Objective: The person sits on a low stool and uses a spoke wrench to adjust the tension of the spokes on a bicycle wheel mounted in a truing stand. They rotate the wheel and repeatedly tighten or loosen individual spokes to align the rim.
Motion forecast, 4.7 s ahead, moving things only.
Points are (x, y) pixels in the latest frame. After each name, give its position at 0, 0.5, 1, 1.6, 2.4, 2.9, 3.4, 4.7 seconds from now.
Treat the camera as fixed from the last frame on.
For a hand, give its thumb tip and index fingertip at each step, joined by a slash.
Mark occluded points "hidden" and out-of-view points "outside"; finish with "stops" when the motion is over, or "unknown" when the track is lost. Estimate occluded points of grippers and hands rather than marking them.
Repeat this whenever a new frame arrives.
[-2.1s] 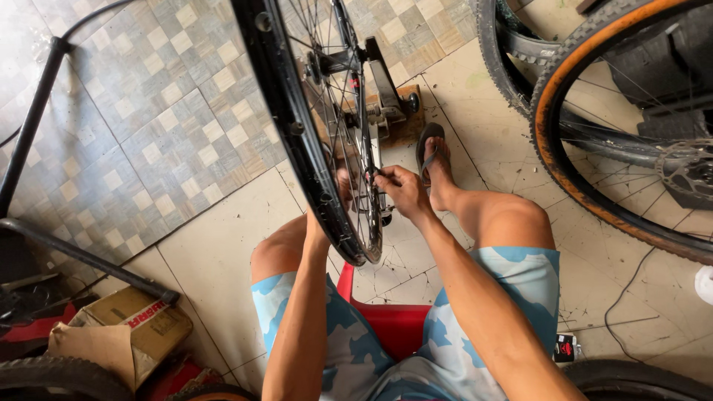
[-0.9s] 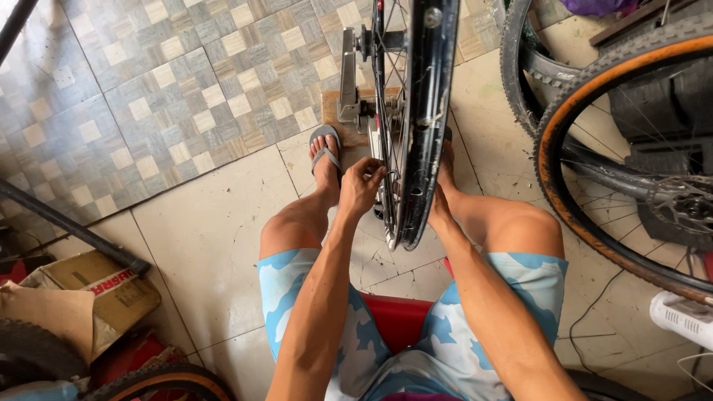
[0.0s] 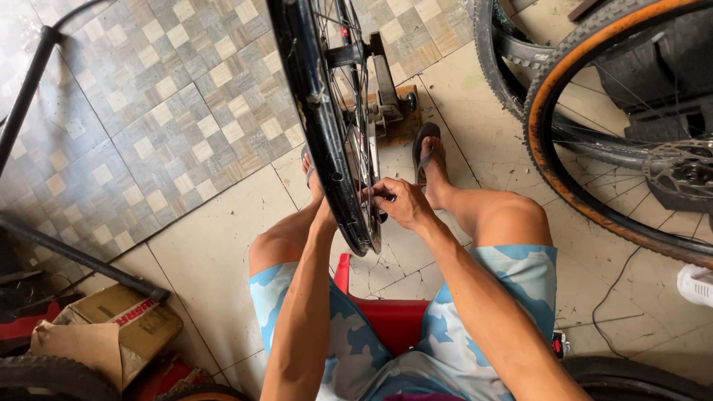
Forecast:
black tireless bicycle wheel: (330, 111) (331, 108) (364, 111) (389, 105) (382, 106) (375, 109) (368, 113) (365, 113)
small black spoke wrench: (372, 193) (377, 188) (399, 177) hidden hidden hidden hidden hidden
left hand: (367, 189)/(357, 191) (369, 184)/(359, 192) (362, 174)/(360, 162) (370, 164)/(365, 153) (371, 167)/(369, 160) (356, 163)/(368, 177) (355, 154)/(361, 169) (348, 133)/(357, 151)
right hand: (370, 197)/(371, 194) (373, 192)/(367, 189) (389, 175)/(389, 174) (394, 176)/(401, 168) (394, 175)/(394, 155) (392, 177)/(390, 162) (391, 174)/(388, 163) (396, 178)/(393, 165)

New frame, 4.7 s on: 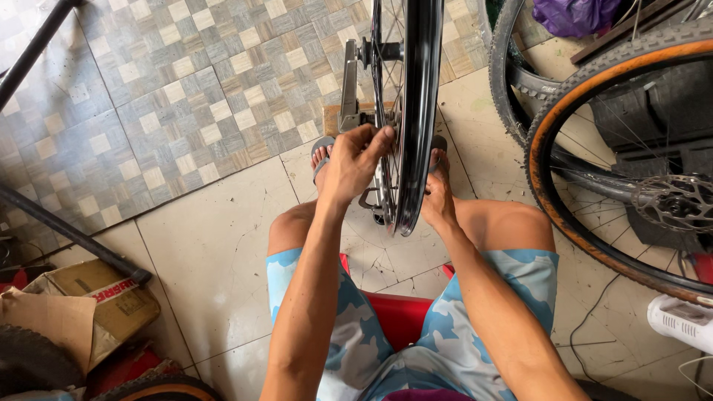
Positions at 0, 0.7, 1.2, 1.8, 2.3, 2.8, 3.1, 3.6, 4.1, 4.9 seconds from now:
left hand: (389, 128)/(390, 147) (382, 138)/(383, 151) (360, 125)/(363, 130) (370, 110)/(378, 122) (365, 149)/(370, 159) (366, 153)/(370, 164) (366, 154)/(369, 165) (368, 156)/(368, 166) (378, 126)/(382, 148) (360, 132)/(362, 139)
right hand: (408, 183)/(405, 171) (407, 184)/(407, 179) (406, 184)/(408, 177) (407, 185)/(408, 174) (410, 185)/(409, 182) (409, 185)/(411, 184) stops

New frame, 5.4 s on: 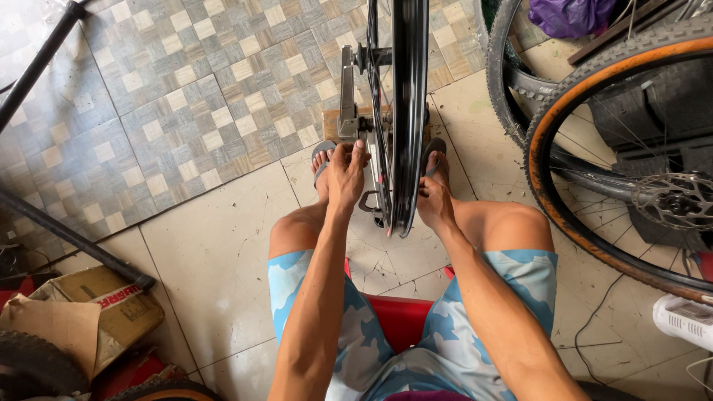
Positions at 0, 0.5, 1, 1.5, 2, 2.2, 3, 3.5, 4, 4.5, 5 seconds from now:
black tireless bicycle wheel: (398, 111) (398, 112) (398, 112) (400, 113) (399, 113) (397, 113) (407, 115) (392, 118) (352, 110) (339, 110) (337, 111)
small black spoke wrench: hidden hidden hidden hidden hidden hidden hidden (414, 194) (391, 189) (389, 191) (390, 197)
left hand: (359, 143)/(361, 149) (360, 144)/(361, 151) (385, 135)/(373, 130) (388, 134)/(378, 133) (377, 160)/(380, 152) (376, 165)/(379, 149) (391, 161)/(377, 150) (387, 182)/(381, 184) (377, 185)/(376, 182) (378, 181)/(375, 177) (385, 192)/(365, 190)
right hand: (407, 189)/(411, 190) (406, 189)/(410, 191) (406, 189)/(410, 193) (407, 187)/(408, 188) (406, 189)/(410, 193) (407, 189)/(409, 190) (409, 183)/(407, 172) (402, 192)/(404, 191) (391, 195)/(395, 195) (386, 199)/(389, 199) (387, 199)/(384, 196)

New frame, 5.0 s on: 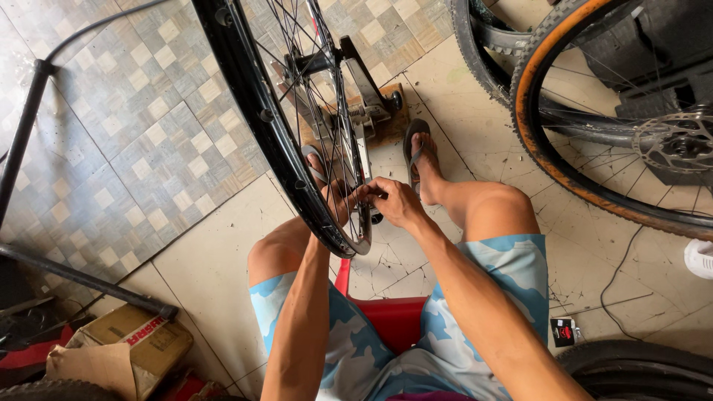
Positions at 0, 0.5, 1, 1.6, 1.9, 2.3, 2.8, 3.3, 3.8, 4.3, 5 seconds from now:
black tireless bicycle wheel: (296, 116) (305, 116) (313, 112) (308, 114) (316, 112) (326, 117) (368, 108) (360, 114) (351, 114) (340, 113) (336, 119)
small black spoke wrench: (369, 193) (365, 185) (368, 186) (371, 192) (370, 188) (375, 172) (379, 178) (383, 184) (388, 191) (378, 193) (378, 184)
left hand: (363, 188)/(344, 189) (347, 171)/(337, 174) (339, 171)/(335, 183) (364, 186)/(353, 185) (344, 173)/(338, 178) (357, 189)/(357, 190) (361, 175)/(357, 174) (357, 176)/(358, 175) (361, 181)/(367, 186) (361, 190)/(360, 196) (359, 181)/(358, 189)
right hand: (365, 196)/(362, 193) (367, 188)/(365, 183) (366, 193)/(373, 192) (368, 194)/(367, 192) (369, 192)/(368, 186) (377, 176)/(381, 172) (377, 182)/(379, 180) (384, 191)/(387, 188) (368, 195)/(368, 189) (368, 195)/(372, 195) (380, 189)/(377, 179)

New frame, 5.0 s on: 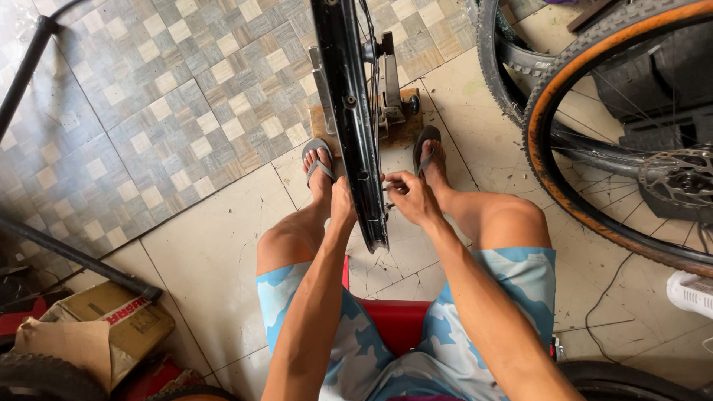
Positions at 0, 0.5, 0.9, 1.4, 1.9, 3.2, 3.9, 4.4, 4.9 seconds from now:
black tireless bicycle wheel: (354, 116) (384, 110) (392, 107) (391, 105) (393, 104) (381, 102) (378, 110) (379, 107) (370, 113)
small black spoke wrench: (389, 185) hidden hidden hidden hidden (421, 188) stops
left hand: (370, 180)/(367, 188) (371, 170)/(368, 183) (375, 171)/(369, 183) (379, 168)/(362, 155) (372, 157)/(365, 151) (383, 169)/(382, 159) (367, 150)/(365, 155) (356, 145)/(351, 143) (352, 131)/(362, 140)
right hand: (391, 189)/(387, 180) (384, 193)/(391, 185) (379, 188)/(385, 180) (391, 170)/(396, 168) (386, 174)/(394, 169) (418, 170)/(414, 163) (415, 179)/(407, 175) stops

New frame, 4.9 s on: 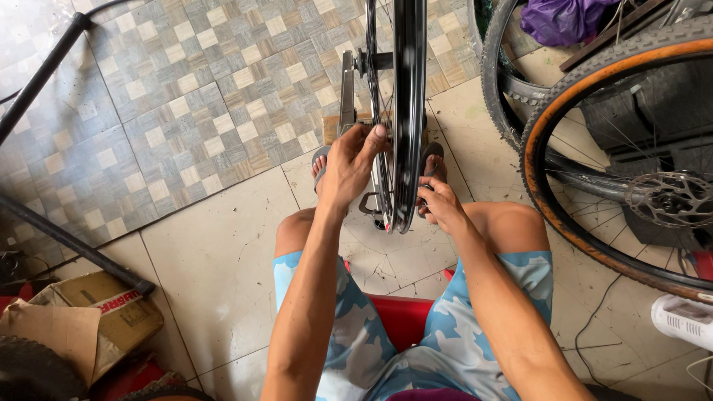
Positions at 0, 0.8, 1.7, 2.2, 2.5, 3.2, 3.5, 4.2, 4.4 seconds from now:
small black spoke wrench: (422, 200) (423, 193) (423, 190) (422, 189) stops
left hand: (381, 127)/(384, 140) (381, 146)/(386, 170) (371, 154)/(381, 169) (347, 123)/(363, 132) (359, 152)/(365, 159) (364, 156)/(368, 162) (365, 157)/(368, 164) (366, 157)/(369, 170) (366, 158)/(368, 170)

